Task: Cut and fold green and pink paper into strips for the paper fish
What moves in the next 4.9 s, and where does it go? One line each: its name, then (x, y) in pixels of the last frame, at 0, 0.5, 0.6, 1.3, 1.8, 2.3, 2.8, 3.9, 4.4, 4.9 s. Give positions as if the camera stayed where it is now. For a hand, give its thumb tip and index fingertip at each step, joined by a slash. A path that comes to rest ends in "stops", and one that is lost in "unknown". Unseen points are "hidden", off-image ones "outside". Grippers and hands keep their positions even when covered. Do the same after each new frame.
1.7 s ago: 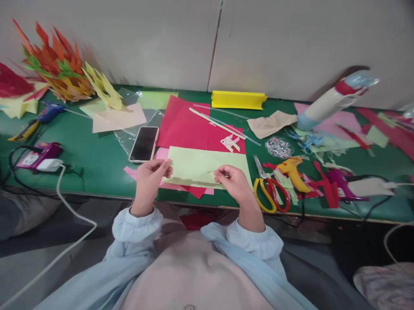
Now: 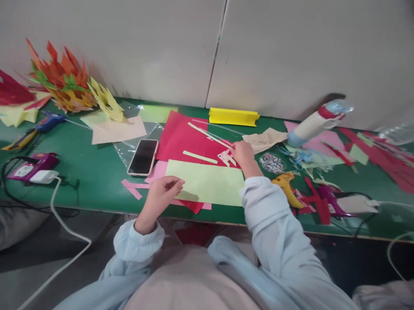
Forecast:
light green paper strip: (212, 137) (214, 137) (214, 145) (206, 174) (212, 182) (213, 207) (206, 196) (207, 202) (193, 188) (193, 185)
left hand: (184, 181)/(183, 186) (196, 176)/(195, 182) (202, 172)/(205, 178) (194, 161)/(192, 164) (187, 162)/(186, 168) (197, 186)/(197, 194) (198, 185)/(198, 183) (197, 178)/(195, 180) (179, 164)/(176, 167) (176, 163)/(173, 165)
right hand: (232, 149)/(232, 149) (230, 146)/(230, 149) (226, 149)/(226, 154) (236, 194)/(231, 187) (241, 198)/(234, 197) (197, 180)/(198, 175) (196, 181)/(199, 182) (195, 190)/(199, 191) (200, 197)/(202, 199) (202, 196)/(203, 196)

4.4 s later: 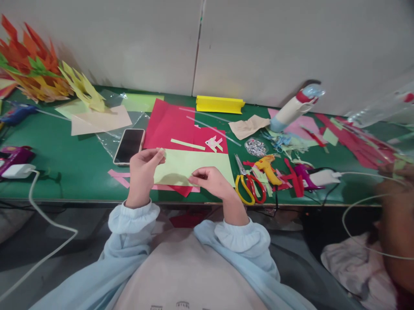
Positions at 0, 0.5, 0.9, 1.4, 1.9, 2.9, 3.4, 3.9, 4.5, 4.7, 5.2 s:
light green paper strip: (179, 169) (178, 167) (179, 166) (180, 166) (182, 167) (185, 166) (186, 166) (188, 164) (188, 163) (189, 162) (185, 150)
left hand: (164, 149)/(163, 152) (161, 148)/(160, 151) (162, 149)/(161, 151) (164, 148)/(163, 151) (166, 149)/(163, 150) (167, 155)/(165, 157) (168, 158)/(165, 158) (170, 161)/(168, 164) (190, 169)/(191, 165) (189, 170)/(193, 165) (191, 165)/(194, 156)
right hand: (187, 179)/(189, 182) (189, 178)/(191, 180) (191, 177)/(192, 179) (193, 176)/(195, 179) (195, 176)/(198, 179) (199, 171)/(203, 175) (202, 171)/(202, 174) (205, 168)/(203, 169) (198, 167)/(199, 167) (198, 167)/(199, 167) (201, 158)/(198, 159)

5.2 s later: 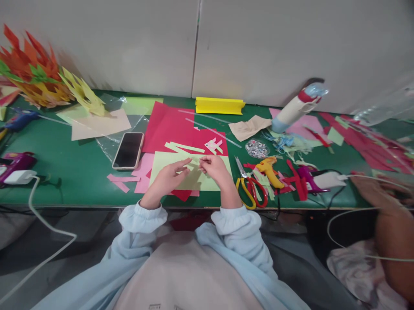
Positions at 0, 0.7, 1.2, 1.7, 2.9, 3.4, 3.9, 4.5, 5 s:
left hand: (190, 169)/(193, 159) (174, 173)/(176, 169) (166, 187)/(169, 180) (170, 190)/(171, 183) (159, 190)/(162, 189) (155, 198)/(160, 194) (168, 209)/(172, 191) (165, 207)/(168, 188) (162, 205)/(164, 186)
right hand: (200, 161)/(197, 162) (203, 146)/(203, 143) (210, 178)/(208, 172) (201, 190)/(200, 184) (189, 191)/(187, 189) (180, 192)/(180, 195) (179, 190)/(180, 191) stops

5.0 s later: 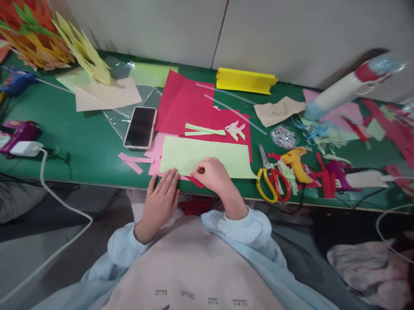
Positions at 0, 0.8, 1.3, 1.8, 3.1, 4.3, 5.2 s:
left hand: (177, 190)/(181, 171) (172, 192)/(174, 173) (172, 193)/(172, 173) (172, 195)/(174, 174) (159, 175)/(163, 164) (167, 188)/(172, 172) (168, 194)/(170, 172)
right hand: (191, 173)/(197, 178) (191, 172)/(198, 179) (186, 173)/(192, 178) (173, 173)/(176, 176) stops

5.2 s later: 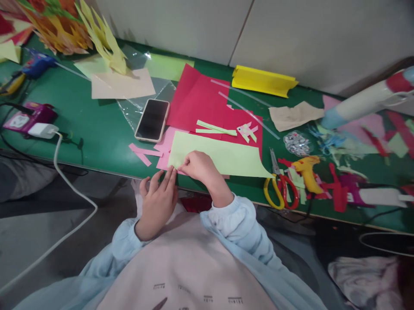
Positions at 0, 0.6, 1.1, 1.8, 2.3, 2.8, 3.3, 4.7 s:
left hand: (174, 188)/(178, 167) (171, 188)/(180, 165) (173, 189)/(184, 167) (177, 188)/(190, 172) (173, 186)/(172, 169) (184, 188)/(184, 171) (186, 187)/(186, 170) (207, 193)/(203, 173)
right hand: (180, 167)/(185, 173) (188, 170)/(194, 176) (198, 171)/(204, 177) (199, 171)/(203, 176) (199, 172)/(202, 177) (198, 172)/(203, 176) (199, 172)/(204, 176) (212, 174)/(217, 182)

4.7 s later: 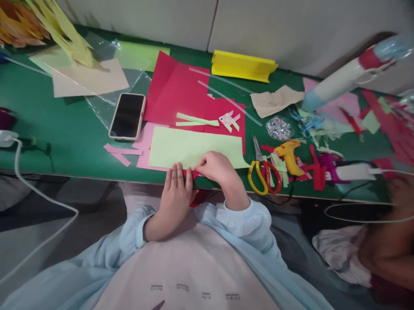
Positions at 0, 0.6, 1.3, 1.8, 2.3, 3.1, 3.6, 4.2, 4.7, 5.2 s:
left hand: (192, 187)/(187, 168) (193, 186)/(193, 169) (193, 186)/(196, 168) (196, 186)/(203, 169) (198, 187)/(193, 169) (170, 181)/(162, 163) (179, 185)/(171, 166) (183, 184)/(185, 167) (203, 186)/(199, 170) (200, 188)/(197, 170)
right hand: (196, 168)/(202, 175) (211, 169)/(215, 172) (211, 169)/(216, 174) (211, 169)/(216, 174) (211, 170)/(216, 173) (209, 171)/(214, 175) (205, 169)/(210, 174) (205, 169)/(211, 175) (204, 169)/(210, 173) (209, 171)/(212, 174)

